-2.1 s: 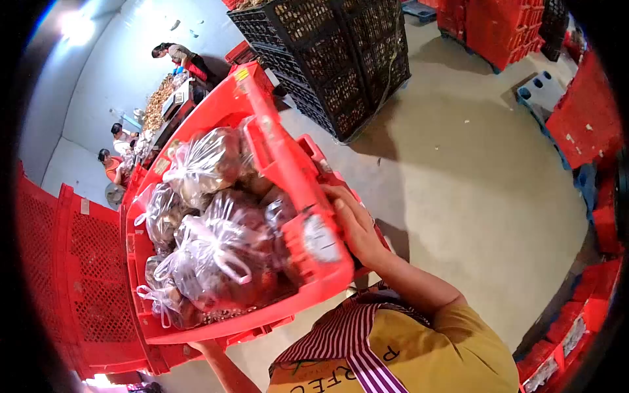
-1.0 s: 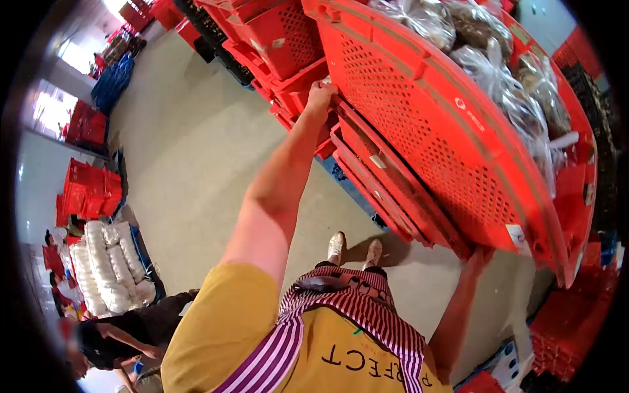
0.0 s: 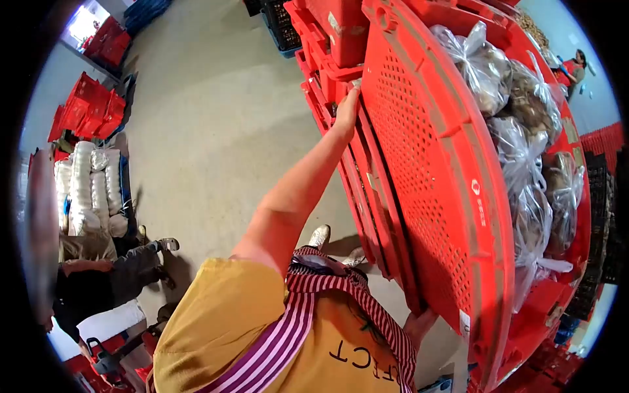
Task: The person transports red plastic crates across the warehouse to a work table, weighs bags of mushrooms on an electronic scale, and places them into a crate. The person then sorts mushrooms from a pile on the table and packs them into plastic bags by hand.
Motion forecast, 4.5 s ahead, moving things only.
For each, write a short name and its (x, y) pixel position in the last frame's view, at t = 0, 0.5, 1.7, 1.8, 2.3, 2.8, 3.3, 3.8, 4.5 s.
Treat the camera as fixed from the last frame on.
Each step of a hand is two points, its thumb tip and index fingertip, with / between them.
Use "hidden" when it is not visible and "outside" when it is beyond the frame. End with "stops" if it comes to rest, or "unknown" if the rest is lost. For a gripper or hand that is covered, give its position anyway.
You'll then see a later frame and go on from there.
left hand: (355, 89)/(365, 92) (353, 91)/(359, 101) (355, 94)/(362, 106) (354, 106)/(357, 113) (393, 264)/(387, 245) (425, 317)/(426, 296) (436, 312)/(422, 296) (433, 313)/(426, 293) (442, 327)/(413, 321)
right hand: (419, 303)/(435, 289) (426, 296)/(439, 283) (447, 288)/(448, 273) (451, 290)/(449, 274) (476, 291)/(470, 277) (529, 262)/(522, 251) (527, 244)/(525, 234) (527, 246)/(527, 237) (527, 238)/(521, 226)

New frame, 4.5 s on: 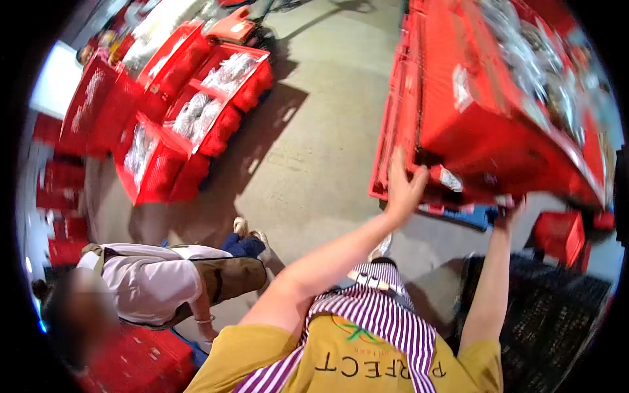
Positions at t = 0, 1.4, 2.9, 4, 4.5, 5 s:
left hand: (422, 169)/(398, 147) (416, 155)/(401, 126) (408, 135)/(410, 129) (421, 139)/(416, 126) (422, 134)/(417, 120) (419, 138)/(415, 124)

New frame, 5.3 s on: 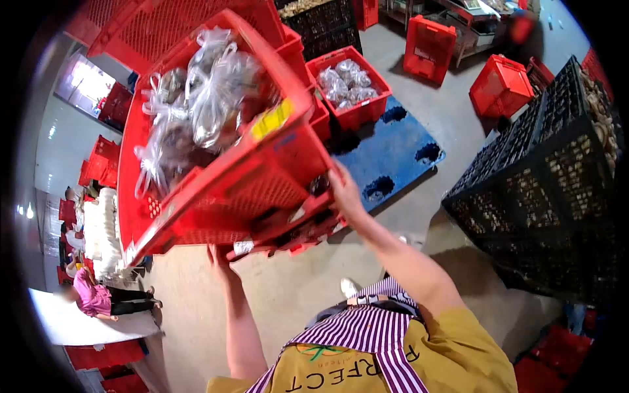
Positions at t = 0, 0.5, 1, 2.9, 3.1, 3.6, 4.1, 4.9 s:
left hand: (211, 248)/(210, 239) (322, 302)/(324, 303) (373, 229)/(374, 232) (381, 53)/(383, 53) (376, 47)/(375, 50) (368, 4)/(368, 8) outside outside
right hand: (333, 174)/(333, 164) (421, 206)/(417, 206) (418, 160)/(414, 163) (445, 29)/(444, 31) (434, 37)/(435, 39) outside outside outside

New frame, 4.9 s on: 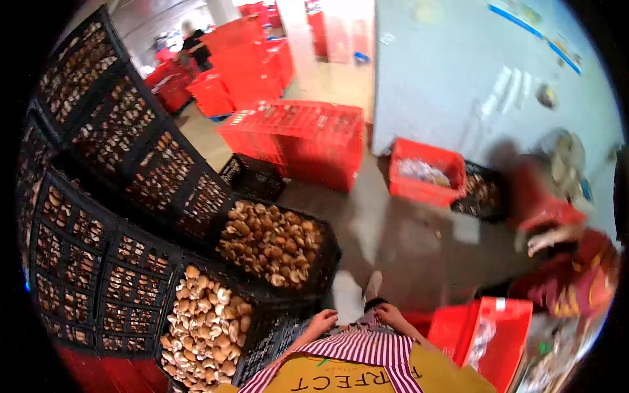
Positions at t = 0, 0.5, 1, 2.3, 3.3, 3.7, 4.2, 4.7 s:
metal pry bar: hidden hidden hidden (353, 113) (339, 110) (356, 114) (319, 105) (345, 106)
left hand: (337, 317)/(336, 313) (350, 211)/(349, 211) (309, 145)/(303, 148) (362, 116)/(366, 123) (341, 129)/(342, 128) (351, 131)/(354, 131) (331, 116)/(328, 118) (349, 124)/(347, 124)
right hand: (377, 309)/(376, 309) (392, 201)/(390, 202) (422, 207)/(423, 210) (370, 118)/(366, 119) (336, 87)/(333, 86) (356, 89)/(354, 90) (311, 92)/(309, 90) (347, 86)/(344, 84)

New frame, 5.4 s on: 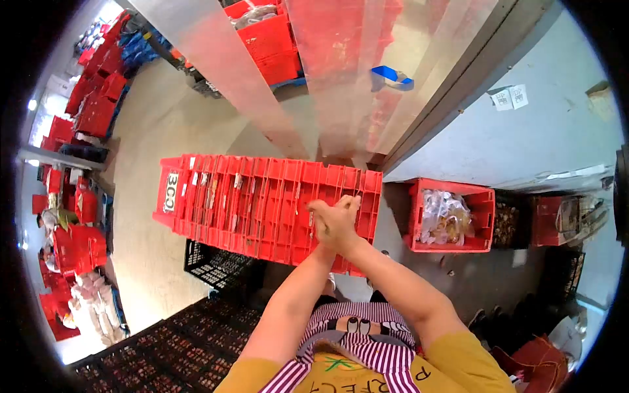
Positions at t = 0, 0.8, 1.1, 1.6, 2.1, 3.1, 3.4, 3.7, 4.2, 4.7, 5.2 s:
metal pry bar: (334, 214) (334, 285) (305, 273) (285, 300) (297, 320) (337, 326) (337, 322) (355, 315) (353, 296) (321, 243) (303, 203)
empty red plastic crate: (368, 211) (368, 211) (368, 211) (375, 225) (384, 230) (405, 246) (413, 280) (421, 304) (416, 311) (410, 312) (413, 304)
left hand: (358, 207)/(354, 214) (342, 269)/(345, 270) (318, 262)/(324, 266) (310, 287)/(313, 299) (325, 303)/(326, 315) (358, 313)/(355, 324) (359, 311)/(358, 320) (377, 298)/(375, 303) (369, 282)/(367, 286) (332, 251)/(323, 259) (309, 208)/(304, 204)
right hand: (322, 219)/(313, 209) (322, 297)/(315, 286) (257, 281)/(255, 276) (377, 248)/(393, 242) (404, 261)/(409, 253) (428, 268)/(428, 259) (441, 291)/(439, 282) (449, 312)/(449, 303) (441, 328)/(441, 323) (435, 334)/(438, 330) (426, 318)/(434, 321)

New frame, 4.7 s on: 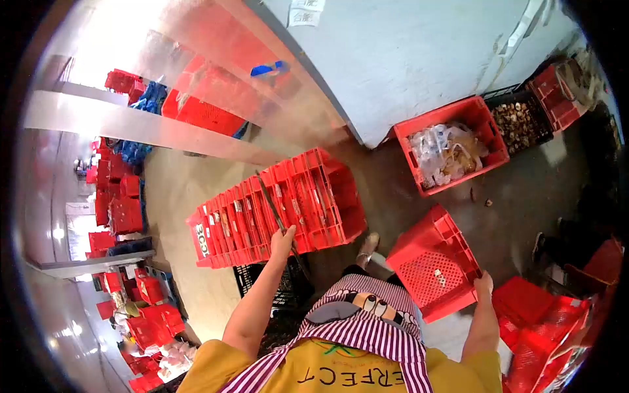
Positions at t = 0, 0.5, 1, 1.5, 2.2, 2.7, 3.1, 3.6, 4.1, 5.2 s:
metal pry bar: (279, 222) (290, 201) hidden hidden hidden hidden hidden hidden hidden hidden
empty red plastic crate: (435, 263) (438, 254) (442, 259) (457, 269) (492, 306) (489, 340) (486, 362) outside hidden hidden
left hand: (291, 225)/(290, 236) (296, 203)/(292, 202) (302, 205)/(300, 203) (356, 200)/(357, 199) (418, 172)/(415, 174) (494, 240)/(488, 236) (492, 328)/(481, 329) (501, 359)/(493, 363) outside outside
right hand: (477, 279)/(481, 273) (461, 264)/(473, 264) (463, 262)/(468, 262) (455, 269)/(460, 265) (474, 315)/(478, 308) (479, 335)/(479, 333) (483, 358)/(484, 357) (508, 387)/(508, 387) unknown

